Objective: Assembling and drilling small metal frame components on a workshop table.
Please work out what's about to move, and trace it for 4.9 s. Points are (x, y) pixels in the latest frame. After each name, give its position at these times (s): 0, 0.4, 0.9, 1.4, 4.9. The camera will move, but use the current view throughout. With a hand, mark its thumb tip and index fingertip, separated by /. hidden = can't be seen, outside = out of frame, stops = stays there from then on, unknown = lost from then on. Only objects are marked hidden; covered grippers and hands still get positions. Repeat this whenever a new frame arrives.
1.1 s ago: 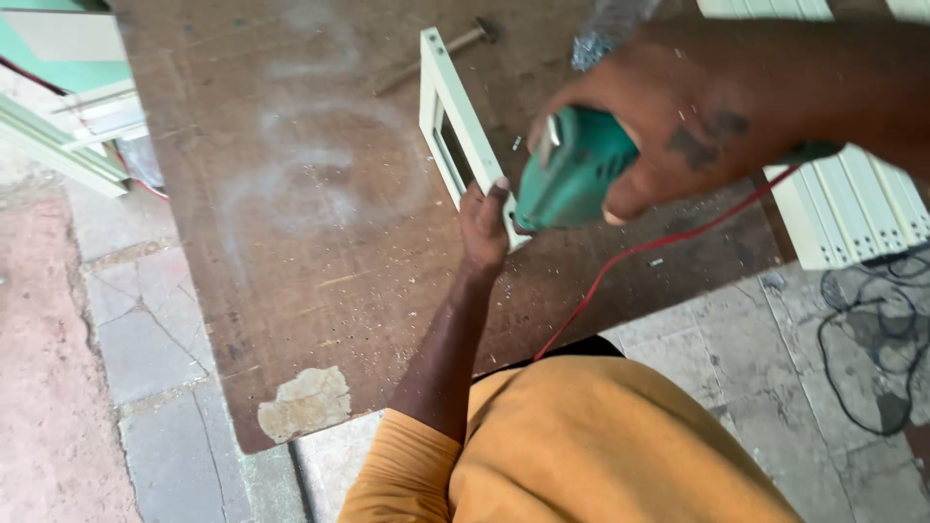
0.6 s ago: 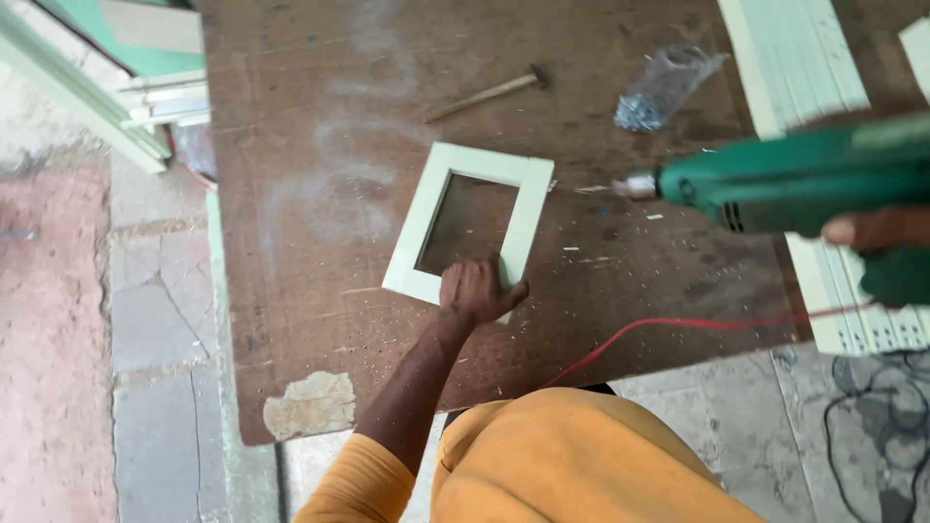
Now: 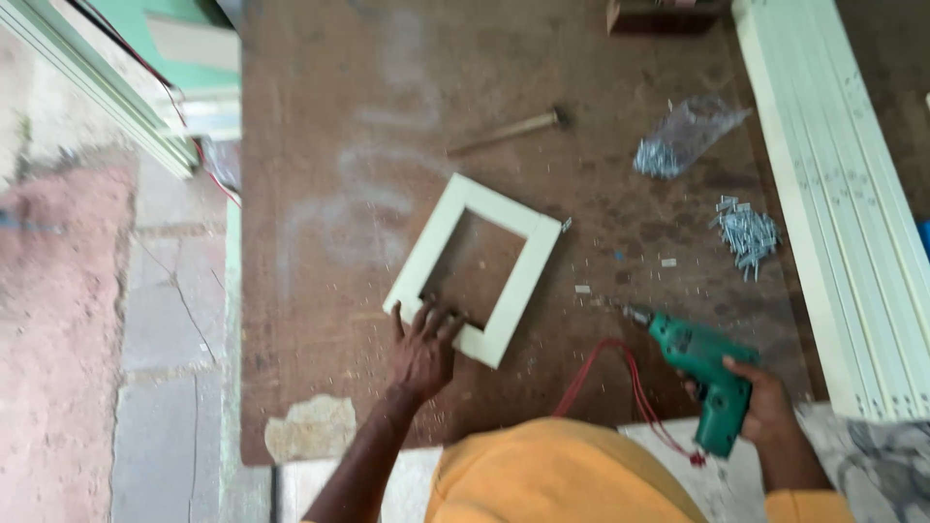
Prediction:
small white rectangular metal frame: (475, 270) (462, 114) outside stops
green electric drill: (702, 363) (685, 355) (687, 355) (692, 322) (710, 380)
left hand: (443, 348)/(459, 310) (461, 214)/(478, 171) (562, 220)/(559, 183) (465, 392)/(461, 375) (572, 436)/(573, 414)
right hand: (726, 361)/(698, 353) (706, 358)/(686, 360) (697, 351)/(673, 353) (716, 328)/(724, 329) outside

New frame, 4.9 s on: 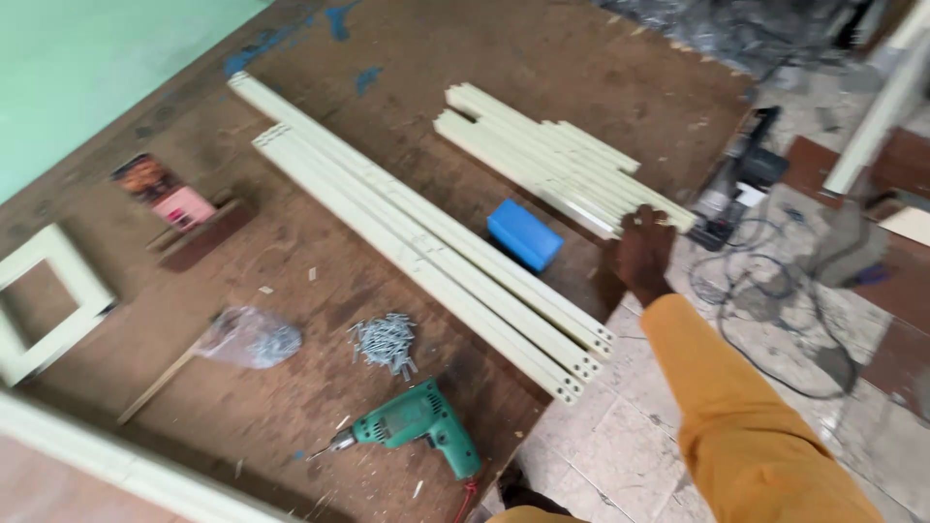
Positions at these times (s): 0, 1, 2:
long white metal rails with drilled ends: (124, 472) (146, 507) outside
short white grooved metal rails: (549, 166) (272, 393) outside
left hand: (406, 521)/(397, 501) outside outside
right hand: (608, 246)/(626, 226) (411, 456)/(424, 432) outside

